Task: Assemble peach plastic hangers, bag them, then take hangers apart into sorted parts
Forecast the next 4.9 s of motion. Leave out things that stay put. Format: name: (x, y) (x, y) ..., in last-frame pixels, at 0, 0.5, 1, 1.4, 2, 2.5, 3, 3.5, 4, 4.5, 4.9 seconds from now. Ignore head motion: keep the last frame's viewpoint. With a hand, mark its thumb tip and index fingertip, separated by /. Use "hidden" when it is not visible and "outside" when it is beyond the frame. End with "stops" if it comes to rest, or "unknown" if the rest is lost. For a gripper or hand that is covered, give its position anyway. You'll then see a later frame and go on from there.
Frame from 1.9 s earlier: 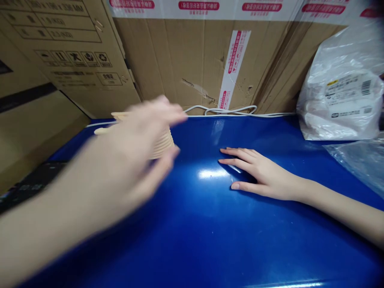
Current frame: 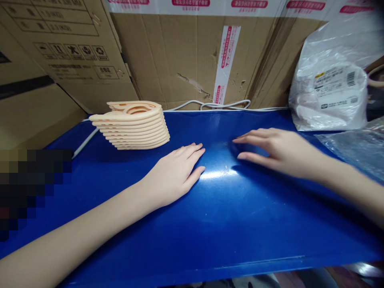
clear plastic bag: (358, 150) (358, 148) (358, 147) (248, 163) (235, 178) (233, 177) (231, 175) (231, 174) stops
left hand: (203, 167)/(204, 151) (204, 168)/(204, 150) (204, 168)/(204, 151) (193, 154)/(200, 133) (201, 167)/(202, 148) (209, 214)/(198, 148) (189, 185)/(198, 156) (190, 203)/(192, 151) (188, 203)/(190, 150) (191, 205)/(187, 145) (189, 207)/(185, 143)

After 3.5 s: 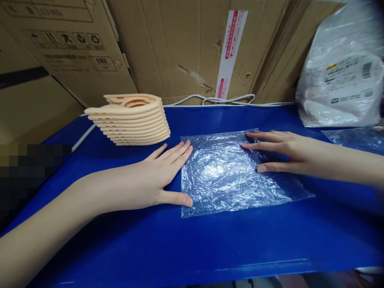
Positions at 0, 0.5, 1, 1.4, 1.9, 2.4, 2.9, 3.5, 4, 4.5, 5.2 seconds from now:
clear plastic bag: (234, 172) (234, 172) (233, 172) (232, 172) (227, 173) (221, 178) stops
peach folding hanger: (127, 103) (127, 103) (127, 103) (127, 103) (127, 103) (127, 103) (130, 104) (214, 165) (216, 158) (217, 159) (228, 164)
left hand: (191, 202)/(193, 148) (189, 202)/(192, 147) (193, 204)/(189, 141) (190, 206)/(186, 140) (188, 192)/(194, 127) (143, 110)/(132, 81) (140, 110)/(135, 93) (229, 197)/(212, 138) (214, 185)/(210, 129) (213, 183)/(213, 130) (229, 191)/(221, 137)
right hand: (258, 170)/(239, 147) (261, 156)/(249, 143) (262, 182)/(240, 147) (255, 184)/(238, 139) (263, 186)/(242, 145) (260, 190)/(237, 149) (259, 189)/(236, 149) (260, 179)/(237, 162) (250, 165)/(239, 158) (250, 164)/(238, 159) (239, 192)/(231, 140)

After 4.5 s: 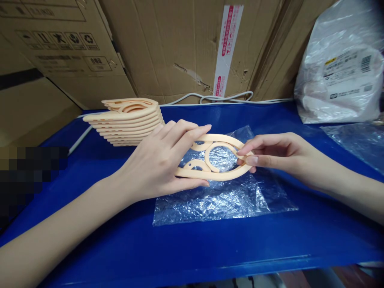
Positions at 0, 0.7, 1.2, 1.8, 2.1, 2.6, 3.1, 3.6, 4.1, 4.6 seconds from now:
peach folding hanger: (212, 158) (224, 162) (276, 127) (246, 151) (249, 146) (230, 154) (208, 155) (202, 154) stops
left hand: (209, 182)/(208, 129) (225, 190)/(217, 136) (185, 186)/(185, 120) (178, 188)/(179, 135) (183, 193)/(182, 137) unknown
right hand: (246, 162)/(234, 157) (236, 190)/(226, 139) (288, 143)/(268, 102) (259, 168)/(243, 132) (262, 158)/(249, 116) (248, 166)/(237, 126) (233, 160)/(230, 134) (234, 158)/(230, 135) (237, 158)/(231, 136) (237, 157)/(230, 135)

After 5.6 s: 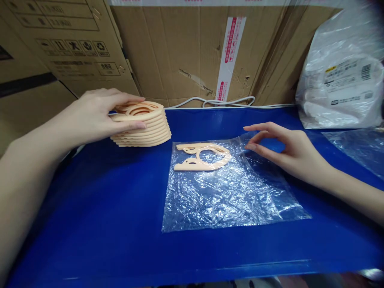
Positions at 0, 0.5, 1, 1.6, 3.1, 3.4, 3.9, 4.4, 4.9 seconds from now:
peach folding hanger: (133, 111) (197, 152) (220, 167) (217, 158) (219, 161) (219, 161) (229, 167) (290, 152) (252, 182)
left hand: (146, 119)/(143, 100) (211, 183)/(200, 124) (222, 197)/(221, 139) (203, 174)/(212, 135) (199, 174)/(200, 167) (200, 174)/(201, 169) (209, 187)/(206, 171) (179, 223)/(197, 157) (178, 221)/(202, 159)
right hand: (250, 146)/(242, 132) (262, 153)/(260, 149) (250, 177)/(255, 158) (250, 161)/(258, 149) (245, 158)/(245, 150) (243, 171)/(236, 137) (241, 192)/(231, 132) (306, 166)/(281, 122) (270, 201)/(238, 149)

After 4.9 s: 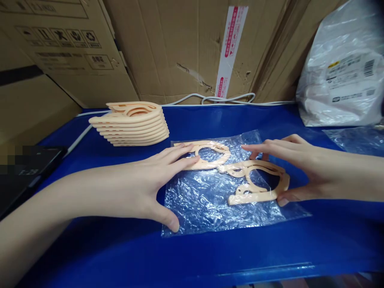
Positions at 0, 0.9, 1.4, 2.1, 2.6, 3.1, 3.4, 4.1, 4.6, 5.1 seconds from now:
peach folding hanger: (255, 182) (221, 193) (211, 194) (210, 195) (209, 198) (207, 199) (207, 200) (206, 199) stops
left hand: (178, 225)/(202, 158) (193, 157)/(197, 146) (191, 152)/(201, 147) (203, 192)/(207, 150) (202, 192)/(207, 152) (193, 181)/(205, 152) (193, 179)/(205, 155) (198, 204)/(207, 151) (194, 182)/(204, 148) (195, 179)/(204, 148)
right hand: (274, 202)/(241, 148) (258, 195)/(231, 151) (246, 191)/(225, 154) (250, 190)/(232, 140) (250, 208)/(226, 148) (245, 209)/(222, 148) (247, 207)/(223, 146) (244, 211)/(222, 143) (245, 209)/(223, 144) (244, 208)/(223, 143)

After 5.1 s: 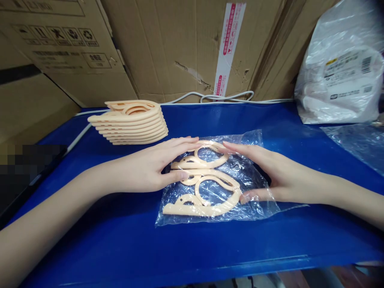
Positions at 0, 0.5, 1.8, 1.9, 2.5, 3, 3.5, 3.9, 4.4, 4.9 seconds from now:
peach folding hanger: (127, 110) (127, 110) (129, 105) (137, 105) (208, 165) (212, 154) (213, 154) (212, 155) stops
left hand: (193, 176)/(202, 146) (172, 120)/(171, 93) (149, 123)/(134, 88) (158, 130)/(140, 85) (222, 194)/(211, 141) (205, 179)/(204, 129) (205, 181)/(206, 128) (207, 187)/(207, 129) (204, 176)/(210, 132) (204, 175)/(210, 135)
right hand: (241, 203)/(221, 141) (248, 178)/(233, 128) (253, 153)/(241, 120) (255, 150)/(244, 120) (242, 175)/(230, 168) (248, 159)/(243, 155) (250, 159)/(259, 150) (251, 162)/(260, 149) (249, 163)/(255, 149) (247, 161)/(245, 146)

